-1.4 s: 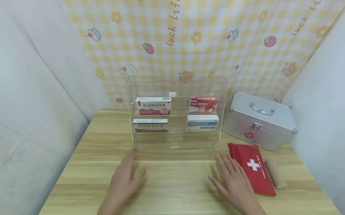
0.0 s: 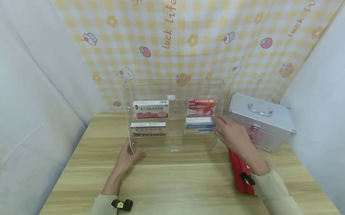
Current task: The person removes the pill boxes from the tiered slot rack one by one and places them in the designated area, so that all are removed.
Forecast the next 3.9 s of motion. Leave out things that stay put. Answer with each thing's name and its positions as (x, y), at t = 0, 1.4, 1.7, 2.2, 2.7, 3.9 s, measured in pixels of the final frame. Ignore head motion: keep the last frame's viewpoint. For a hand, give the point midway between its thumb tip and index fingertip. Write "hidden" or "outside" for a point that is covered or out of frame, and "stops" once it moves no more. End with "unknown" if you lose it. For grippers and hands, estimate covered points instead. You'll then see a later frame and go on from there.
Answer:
blue and white pill box: (200, 125) (200, 126) (199, 127) (199, 126) (200, 124) (204, 116)
right hand: (211, 124) (212, 124) (211, 124) (211, 124) (212, 121) (219, 113)

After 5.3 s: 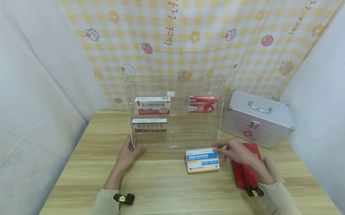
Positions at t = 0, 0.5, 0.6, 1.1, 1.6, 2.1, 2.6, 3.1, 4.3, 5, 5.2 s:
right hand: (212, 151) (209, 152) (209, 151) (209, 152) (209, 152) (209, 152) (210, 143) (189, 128) (161, 122) stops

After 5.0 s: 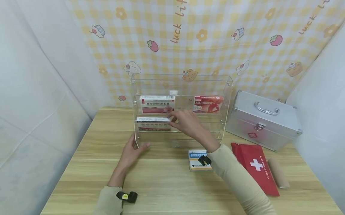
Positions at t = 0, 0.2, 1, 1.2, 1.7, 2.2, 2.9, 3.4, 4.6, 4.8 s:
green, pink and white pill box: (154, 124) (153, 124) (153, 123) (153, 124) (155, 118) (153, 115) (159, 147) (162, 166) (162, 160) (162, 160)
right hand: (165, 122) (165, 122) (166, 122) (166, 122) (168, 114) (167, 111) (174, 140) (175, 158) (173, 152) (173, 152)

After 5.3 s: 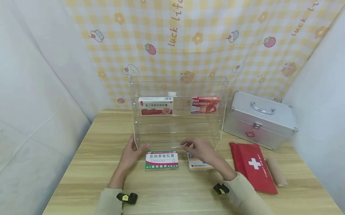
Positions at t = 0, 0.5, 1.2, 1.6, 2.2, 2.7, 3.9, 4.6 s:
red pill box: (205, 105) (205, 105) (205, 105) (203, 106) (203, 106) (202, 106) (203, 102) (207, 94)
right hand: (180, 148) (207, 116) (213, 100) (212, 101) (213, 102) (213, 102) (213, 96) (217, 88)

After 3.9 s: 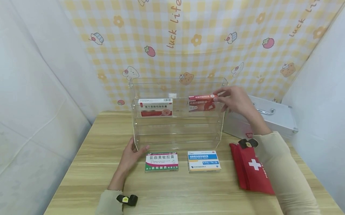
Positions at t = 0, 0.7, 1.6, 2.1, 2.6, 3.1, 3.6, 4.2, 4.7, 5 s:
red pill box: (203, 103) (206, 95) (207, 106) (208, 135) (212, 160) (214, 179) (213, 188) (212, 186) stops
right hand: (213, 97) (216, 89) (219, 100) (222, 130) (224, 155) (227, 176) (224, 180) (218, 177) stops

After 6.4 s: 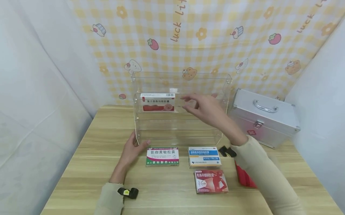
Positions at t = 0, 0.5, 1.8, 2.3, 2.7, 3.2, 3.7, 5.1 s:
white pill box with red band: (158, 102) (158, 102) (163, 102) (161, 91) (161, 86) (161, 93) (161, 118) (167, 179)
right hand: (180, 103) (170, 100) (173, 97) (173, 86) (174, 80) (175, 86) (174, 111) (179, 170)

